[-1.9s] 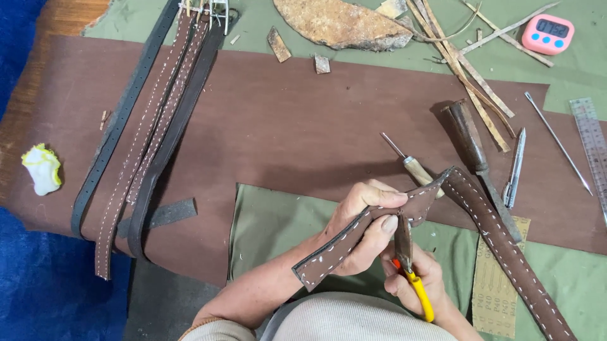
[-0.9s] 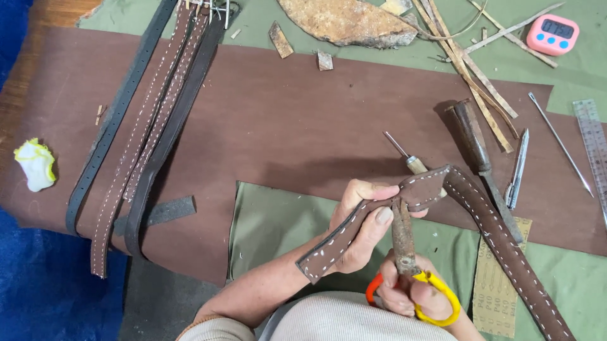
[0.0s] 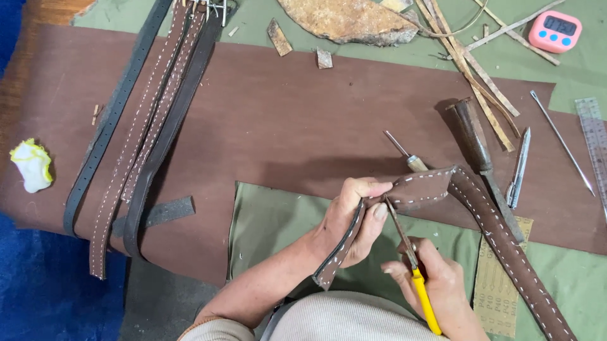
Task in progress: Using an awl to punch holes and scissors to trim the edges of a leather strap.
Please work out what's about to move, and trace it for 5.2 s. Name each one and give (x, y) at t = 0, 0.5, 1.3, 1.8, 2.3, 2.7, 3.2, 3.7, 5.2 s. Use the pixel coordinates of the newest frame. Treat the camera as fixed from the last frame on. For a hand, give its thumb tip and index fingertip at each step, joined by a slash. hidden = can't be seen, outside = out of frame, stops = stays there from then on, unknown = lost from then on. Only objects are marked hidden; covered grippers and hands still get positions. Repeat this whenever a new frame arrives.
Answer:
brown leather strap with white stitching: (448, 180) (448, 181) (443, 183) (447, 174) (440, 167) (439, 166) (439, 159) (431, 164) (441, 170)
scissors with red and yellow handles: (414, 263) (410, 266) (413, 262) (411, 261) (410, 253) (403, 254) (404, 249) (397, 254) (415, 266)
left hand: (380, 210)/(382, 188) (373, 209)/(376, 188) (376, 208)/(379, 223) (381, 205)/(393, 188) (415, 232)/(415, 210) (405, 215)/(407, 211) (398, 217)/(407, 213) (358, 185)/(372, 209) (377, 210)/(375, 199)
right hand: (384, 269)/(408, 265) (382, 268)/(391, 263) (392, 272)/(393, 261) (390, 275)/(392, 262) (388, 261)/(394, 250) (386, 254)/(395, 233) (383, 249)/(394, 247) (389, 269)/(380, 257) (394, 280)/(399, 276)

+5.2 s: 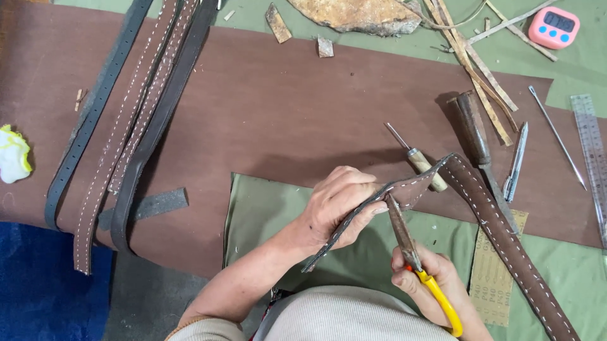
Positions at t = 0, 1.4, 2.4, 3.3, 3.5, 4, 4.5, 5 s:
brown leather strap with white stitching: (448, 165) (437, 160) (437, 168) (428, 163) (427, 165) (434, 172) stops
scissors with red and yellow handles: (413, 260) (392, 255) (393, 254) (397, 253) (401, 257) (398, 261) (397, 268) (397, 268)
left hand: (381, 205)/(378, 193) (362, 204)/(373, 190) (370, 189)/(380, 206) (368, 196)/(367, 179) (370, 200)/(379, 185) (372, 204)/(377, 187) (379, 216)/(385, 198) (379, 213)/(384, 196)
right hand: (391, 274)/(395, 271) (371, 260)/(383, 269) (381, 267)/(375, 253) (403, 277)/(385, 274) (411, 278)/(388, 275) (381, 265)/(386, 269) (393, 287)/(382, 283) (381, 278)/(379, 271)

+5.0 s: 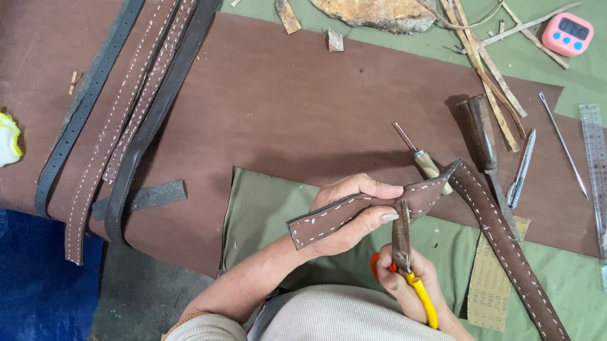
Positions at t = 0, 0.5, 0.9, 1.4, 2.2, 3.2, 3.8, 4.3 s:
brown leather strap with white stitching: (451, 172) (448, 170) (447, 163) (407, 204) (403, 196) (420, 191) (423, 197) (417, 193)
scissors with red and yellow handles: (402, 265) (400, 267) (471, 274) (474, 203) (470, 204) (470, 238) (461, 222) (458, 225)
left hand: (390, 210)/(396, 193) (389, 222)/(394, 207) (366, 185)/(363, 177) (417, 185)/(399, 193) (404, 190)/(398, 198) (408, 206)/(407, 210) (400, 222)/(413, 213) (395, 220)/(399, 208)
right hand: (386, 275)/(383, 268) (382, 277)/(388, 279) (455, 283)/(438, 275) (419, 224)/(446, 194) (412, 210)/(440, 189) (482, 247)/(486, 211) (453, 234)/(477, 197) (434, 255)/(469, 198)

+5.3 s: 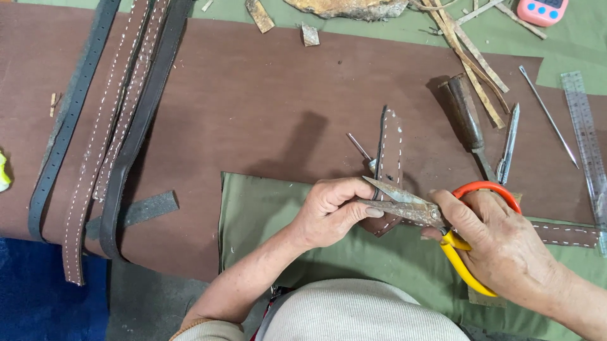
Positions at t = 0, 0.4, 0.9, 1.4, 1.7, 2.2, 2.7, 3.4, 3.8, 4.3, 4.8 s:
brown leather strap with white stitching: (388, 185) (388, 182) (388, 180) (386, 176) (388, 189) (402, 197) (393, 201) (365, 195) (361, 193) (374, 197) (375, 192)
scissors with red and yellow handles: (436, 216) (435, 213) (433, 208) (432, 200) (454, 197) (498, 142) (510, 143) (454, 167) (478, 160) (482, 165) (482, 165)
left hand: (376, 208)/(375, 204) (375, 208)/(368, 206) (372, 208)/(369, 201) (372, 200)/(372, 196) (376, 194)/(378, 191) (390, 205)/(388, 202) (392, 188)/(394, 181) (340, 144)/(330, 118) (325, 132)/(312, 104) (329, 117)/(324, 99) (322, 110)/(326, 100)
right hand: (434, 234)/(436, 196) (424, 231)/(440, 191) (454, 212)/(441, 194) (457, 202)/(443, 187) (438, 204)/(457, 184) (432, 182)/(457, 143) (421, 168)/(456, 137) (451, 187)/(457, 155) (475, 185)/(487, 162) (415, 238)/(419, 211) (402, 228)/(411, 204)

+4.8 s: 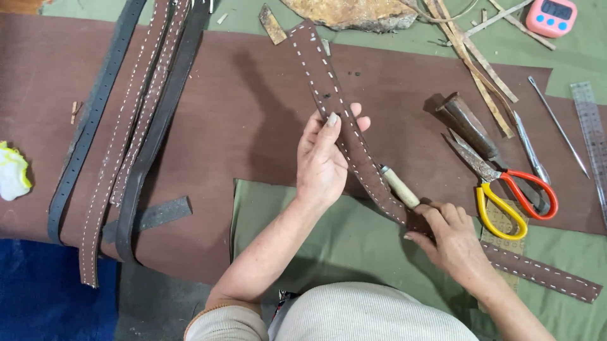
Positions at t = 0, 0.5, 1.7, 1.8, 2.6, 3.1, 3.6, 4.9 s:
brown leather strap with white stitching: (385, 199) (392, 212) (389, 197) (391, 199) (390, 198) (380, 176) (381, 182) (387, 184)
left hand: (335, 119)/(339, 110) (334, 143)/(338, 133) (376, 175)/(375, 170) (374, 175)/(374, 172) (376, 176)/(373, 172) (375, 175)/(371, 165) (363, 180)/(365, 170) (371, 177)/(372, 176)
right hand: (411, 235)/(420, 211) (449, 277)/(468, 269) (388, 183)/(390, 171) (387, 184)/(389, 172) (380, 185)/(388, 173) (394, 178)/(386, 180) (398, 190)/(397, 180) (394, 188)/(398, 169)

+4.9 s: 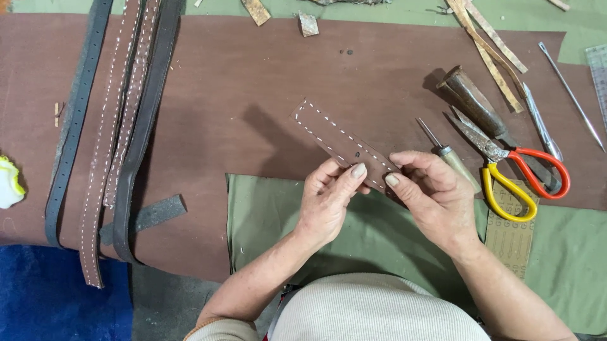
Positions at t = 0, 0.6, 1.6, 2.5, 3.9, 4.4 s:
brown leather strap with white stitching: (381, 174) (383, 174) (405, 192) (393, 177) (402, 170) (423, 187)
awl with pale wooden handle: (448, 155) (448, 155) (449, 160) (426, 205) (401, 189) hidden
left hand: (363, 168)/(365, 166) (364, 171)/(362, 170) (358, 158)/(357, 171) (366, 164)/(359, 178) (378, 179)/(392, 178) (399, 201)/(411, 207)
right hand: (388, 179)/(392, 158) (371, 195)/(384, 156) (447, 176)/(461, 159) (425, 222)/(431, 191) (387, 190)/(390, 170) (427, 192)/(406, 191)

